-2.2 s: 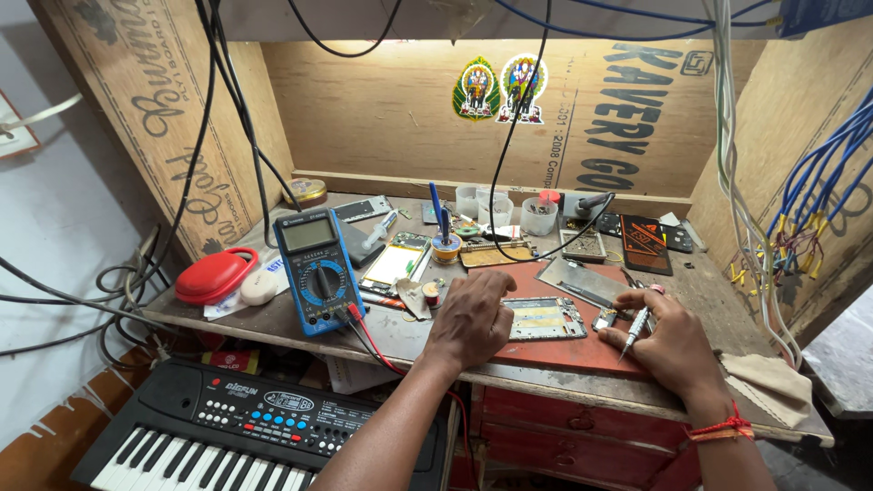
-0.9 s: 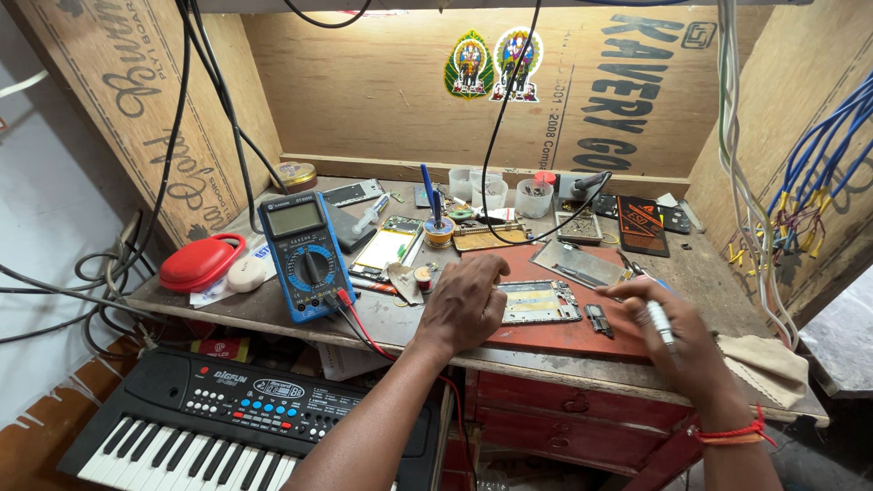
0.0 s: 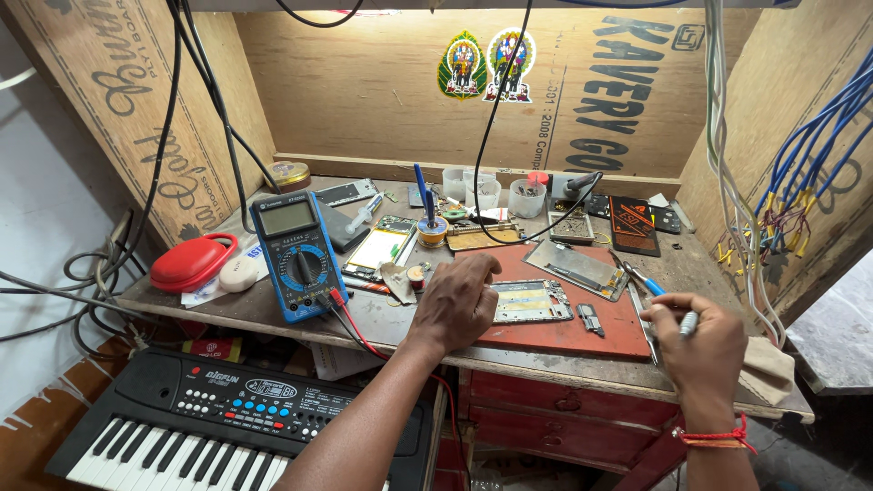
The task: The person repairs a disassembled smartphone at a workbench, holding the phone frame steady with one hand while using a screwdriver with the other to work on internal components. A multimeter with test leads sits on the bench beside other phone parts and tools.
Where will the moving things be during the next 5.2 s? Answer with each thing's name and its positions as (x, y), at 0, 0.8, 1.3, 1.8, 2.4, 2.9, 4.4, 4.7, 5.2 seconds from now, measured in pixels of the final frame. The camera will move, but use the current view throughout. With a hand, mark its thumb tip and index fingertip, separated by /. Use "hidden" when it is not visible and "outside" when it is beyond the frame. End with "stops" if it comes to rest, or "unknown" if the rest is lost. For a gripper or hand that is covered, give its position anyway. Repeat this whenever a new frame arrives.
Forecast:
silver precision screwdriver: (687, 325) (572, 317) (573, 293) (645, 330) (628, 324) (602, 283) (594, 301) (594, 302) (591, 312)
small black and silver phone module: (589, 319) hidden hidden (594, 319) (598, 324) (578, 285) (560, 298) stops
right hand: (658, 306)/(655, 306) (585, 319)/(567, 291) (569, 285)/(561, 283) (620, 334)/(616, 326) (629, 327)/(614, 312) (589, 301)/(605, 283) (571, 300)/(591, 300) (571, 299)/(589, 301) (569, 299)/(584, 305)

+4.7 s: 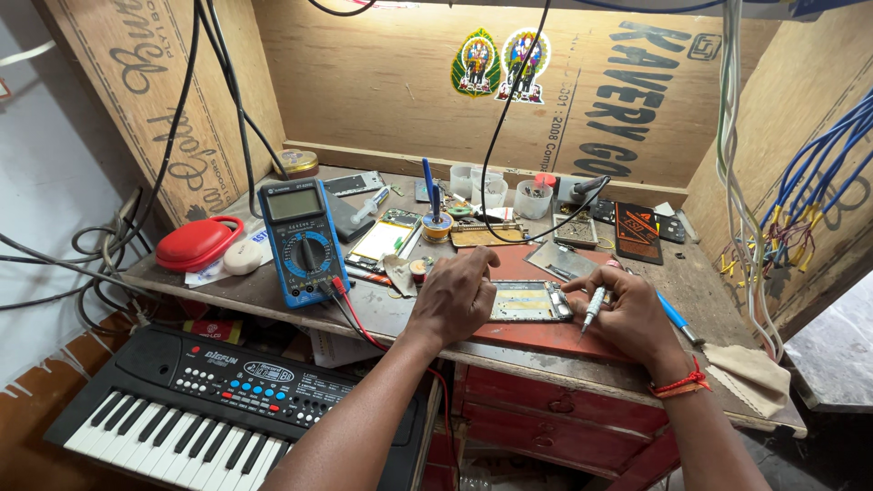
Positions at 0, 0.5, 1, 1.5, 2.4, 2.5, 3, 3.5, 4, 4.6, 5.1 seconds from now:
silver precision screwdriver: (593, 307) (589, 316) (588, 320) (603, 316) (630, 281) (638, 279) (620, 288) (601, 261) (600, 292) (607, 284) (608, 275)
left hand: (480, 281)/(489, 265) (482, 284)/(492, 265) (485, 283)/(494, 265) (484, 283)/(494, 265) (493, 312)/(493, 304) (492, 315)/(494, 302) (488, 315)/(492, 300) (491, 319)/(490, 296) (494, 328)/(493, 293) stops
right hand: (570, 303)/(588, 306) (569, 303)/(583, 309) (582, 310)/(586, 307) (597, 306)/(607, 304) (610, 276)/(591, 285) (613, 276)/(583, 287) (601, 290)/(582, 313) (595, 282)/(587, 276) (588, 293)/(594, 286) (596, 293)/(591, 296) (613, 264)/(638, 244)

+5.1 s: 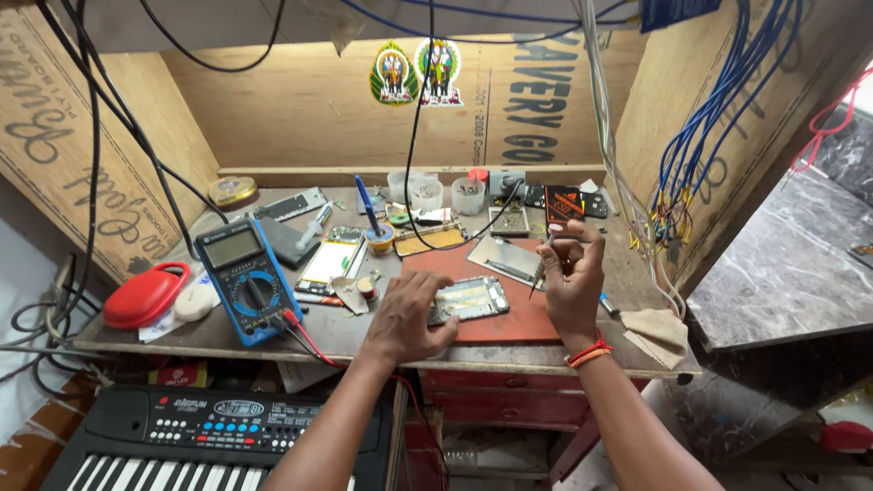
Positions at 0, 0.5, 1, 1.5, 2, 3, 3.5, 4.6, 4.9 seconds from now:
silver precision screwdriver: (544, 256) (529, 258) (543, 254) (541, 256) (541, 261) (538, 264) (542, 265) (577, 261) (575, 265)
left hand: (452, 320)/(445, 284) (435, 309)/(440, 290) (440, 303)/(438, 304) (436, 301)/(434, 301) (494, 286)/(499, 289) (486, 292)/(493, 292) (486, 290)/(492, 293) (476, 287)/(480, 283) (431, 294)/(417, 278)
right hand: (547, 246)/(566, 225) (523, 269)/(532, 239) (534, 263)/(551, 229) (533, 262)/(549, 228) (538, 261)/(564, 230) (541, 264)/(566, 239) (539, 267)/(568, 238) (571, 256)/(593, 227) (569, 257)/(589, 229)

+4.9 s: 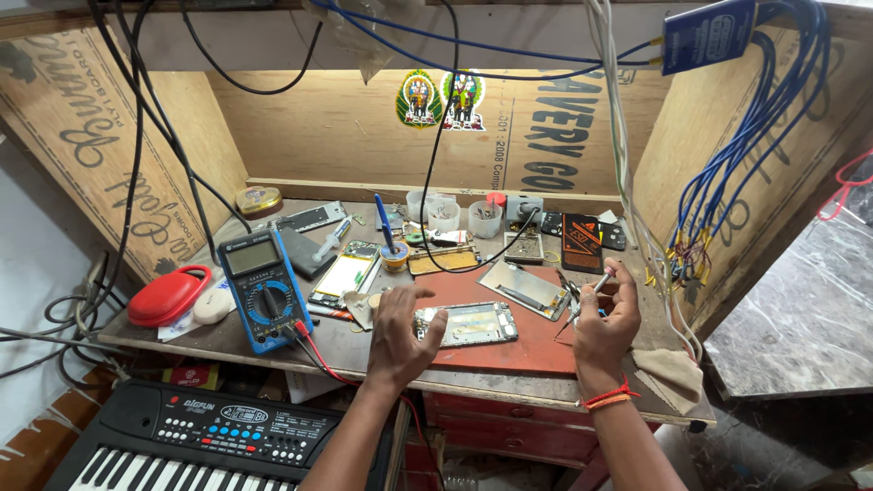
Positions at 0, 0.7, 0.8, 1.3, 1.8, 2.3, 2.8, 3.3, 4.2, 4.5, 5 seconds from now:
silver precision screwdriver: (589, 296) (555, 298) (554, 295) (549, 299) (549, 299) (550, 298) (548, 298) (527, 304) (528, 297) (529, 298) (523, 293)
left hand: (441, 314)/(429, 297) (483, 381)/(482, 327) (485, 385)/(491, 328) (489, 390)/(496, 332) (489, 390)/(498, 331) (490, 390)/(497, 331) (491, 390)/(498, 331) (489, 387)/(496, 328) (488, 370)/(487, 312) stops
right hand: (584, 287)/(606, 260) (556, 288)/(574, 261) (550, 289)/(568, 262) (547, 291)/(563, 267) (546, 291)/(563, 268) (547, 291)/(564, 268) (545, 292)/(563, 263) (531, 311)/(531, 272) (521, 296)/(531, 271) (524, 298)/(534, 268) (518, 303)/(526, 269)

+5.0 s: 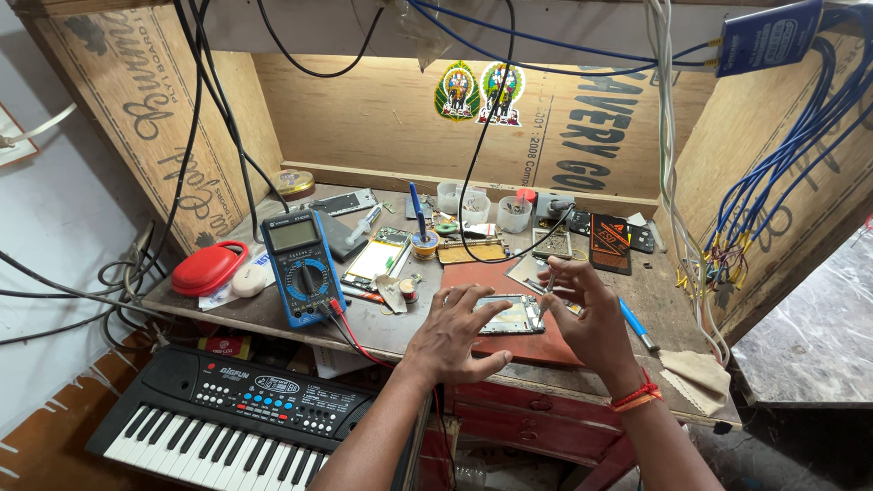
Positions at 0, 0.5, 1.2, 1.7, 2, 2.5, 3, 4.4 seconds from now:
silver precision screwdriver: (548, 289) (548, 291) (541, 284) (574, 280) (545, 289) (536, 292) (535, 293) (592, 289)
left hand: (506, 359)/(506, 302) (504, 359)/(504, 304) (501, 357)/(499, 291) (492, 341)/(482, 301) (492, 342)/(481, 310) (492, 344)/(484, 315) (492, 344)/(484, 316) (493, 342)/(486, 306)
right hand: (543, 298)/(553, 265) (538, 295)/(553, 268) (533, 300)/(540, 261) (561, 282)/(598, 257) (544, 289)/(571, 268) (537, 292)/(558, 271) (535, 292)/(556, 271) (587, 282)/(623, 270)

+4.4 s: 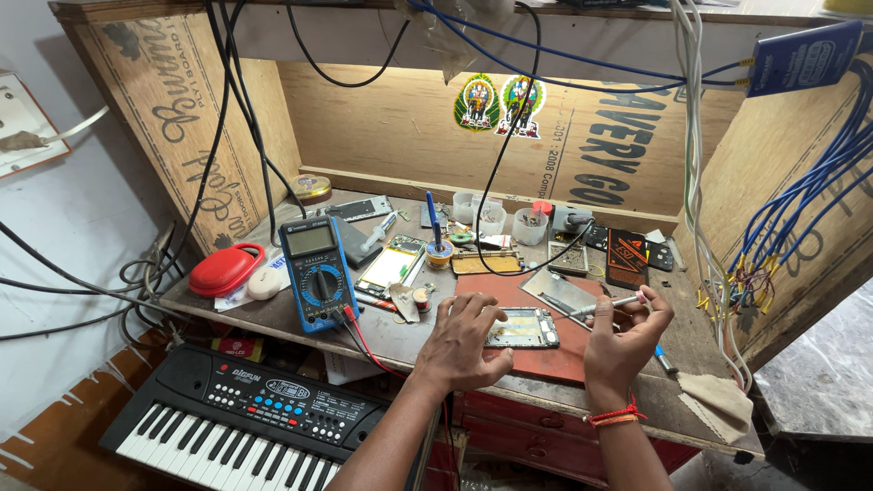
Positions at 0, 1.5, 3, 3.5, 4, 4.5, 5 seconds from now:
silver precision screwdriver: (607, 306) (604, 309) (579, 305) (580, 303) (583, 301) (581, 303) (594, 302)
right hand: (602, 298)/(640, 287) (601, 300)/(637, 291) (569, 302)/(590, 277) (569, 303)/(595, 277) (576, 302)/(601, 276) (573, 303)/(602, 274) (582, 301)/(619, 277)

